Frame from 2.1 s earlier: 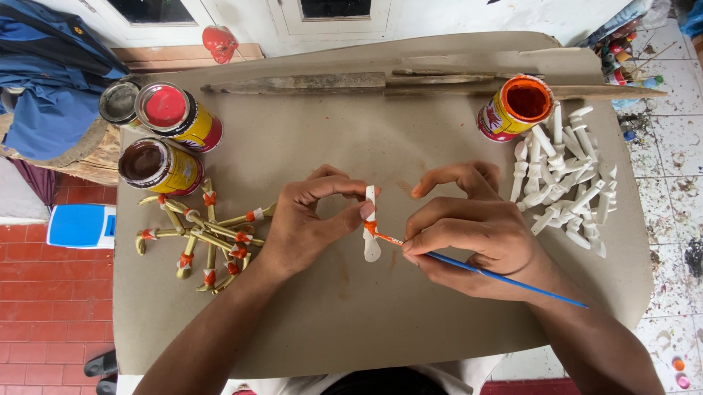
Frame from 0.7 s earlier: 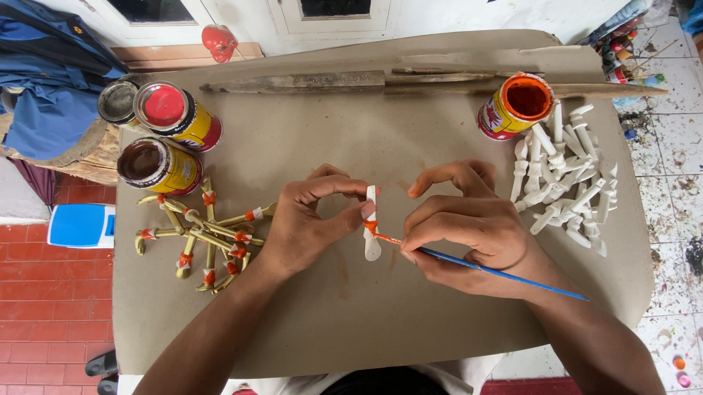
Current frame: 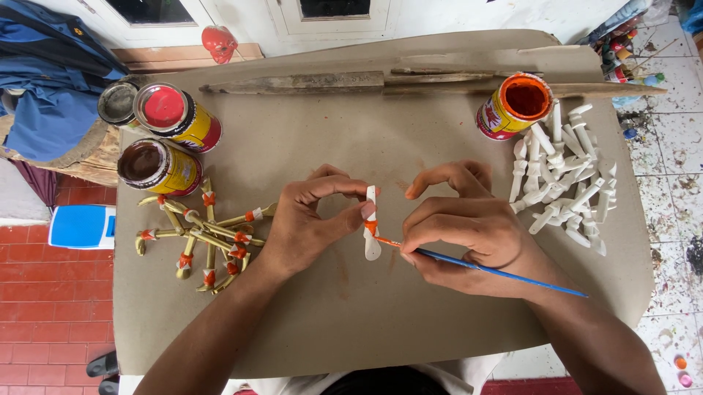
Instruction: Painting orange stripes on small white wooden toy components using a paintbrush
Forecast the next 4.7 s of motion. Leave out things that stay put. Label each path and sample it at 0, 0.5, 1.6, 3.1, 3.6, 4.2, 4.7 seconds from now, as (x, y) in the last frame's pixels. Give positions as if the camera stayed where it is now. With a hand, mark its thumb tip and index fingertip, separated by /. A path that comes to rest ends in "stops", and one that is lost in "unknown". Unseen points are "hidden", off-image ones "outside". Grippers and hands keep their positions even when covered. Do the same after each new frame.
small white wooden toy arm with orange stripe: (371, 225) (371, 225) (372, 224) (373, 224) (373, 223) (373, 222) (339, 224)
blue-handled paintbrush: (481, 268) (481, 267) (482, 261) (491, 259) (488, 259) (500, 253) (599, 97)
left hand: (373, 209)/(374, 191) (373, 210)/(373, 192) (372, 209)/(375, 191) (372, 210)/(375, 191) (371, 210)/(376, 190) (372, 211)/(377, 191) (332, 220)/(327, 210)
right hand: (401, 243)/(409, 251) (401, 240)/(411, 249) (403, 235)/(411, 243) (415, 229)/(419, 240) (414, 230)/(415, 240) (420, 225)/(425, 233) (510, 112)/(521, 97)

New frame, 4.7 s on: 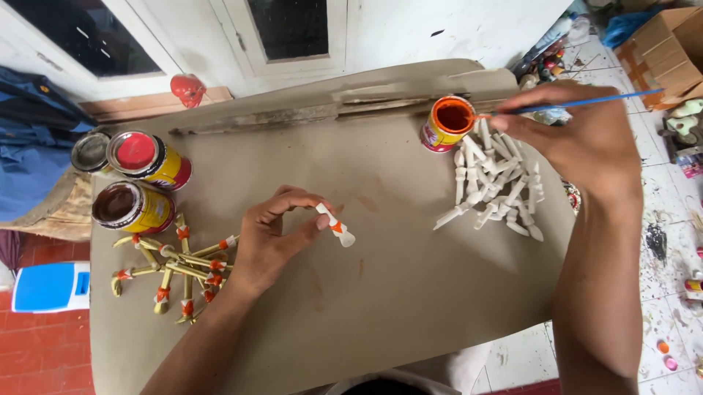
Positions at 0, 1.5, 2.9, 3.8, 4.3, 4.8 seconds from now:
small white wooden toy arm with orange stripe: (336, 225) (329, 228) (348, 244) stops
blue-handled paintbrush: (569, 104) (538, 68) (459, 257) stops
left hand: (329, 221)/(325, 212) (320, 222)/(317, 214) (347, 232)/(342, 223) (349, 234)/(348, 222) stops
right hand: (492, 120)/(501, 105) (491, 66)/(483, 85) (380, 262)/(401, 260) (380, 265)/(401, 260) (379, 271)/(401, 266) (379, 269)/(403, 267)

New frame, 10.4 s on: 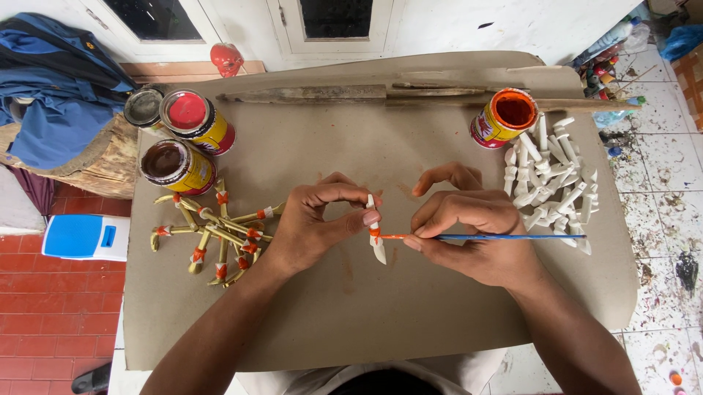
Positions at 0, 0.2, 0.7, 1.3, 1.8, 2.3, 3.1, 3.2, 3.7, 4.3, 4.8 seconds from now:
blue-handled paintbrush: (482, 237) (484, 237) (482, 239) (481, 242) (479, 241) (480, 241) (480, 247) stops

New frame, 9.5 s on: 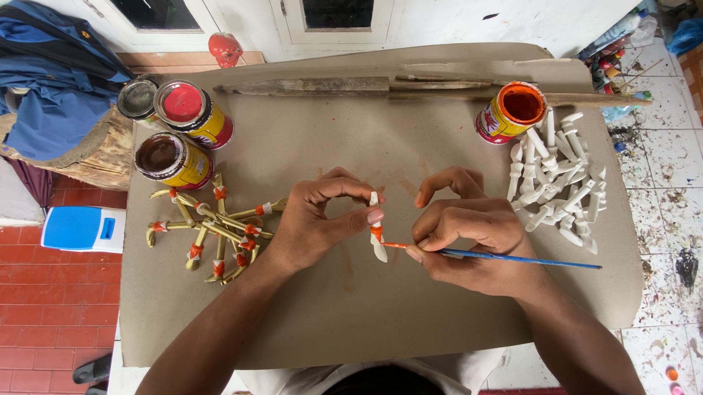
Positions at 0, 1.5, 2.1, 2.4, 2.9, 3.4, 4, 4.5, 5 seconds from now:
left hand: (380, 215)/(380, 202) (382, 218)/(367, 208) stops

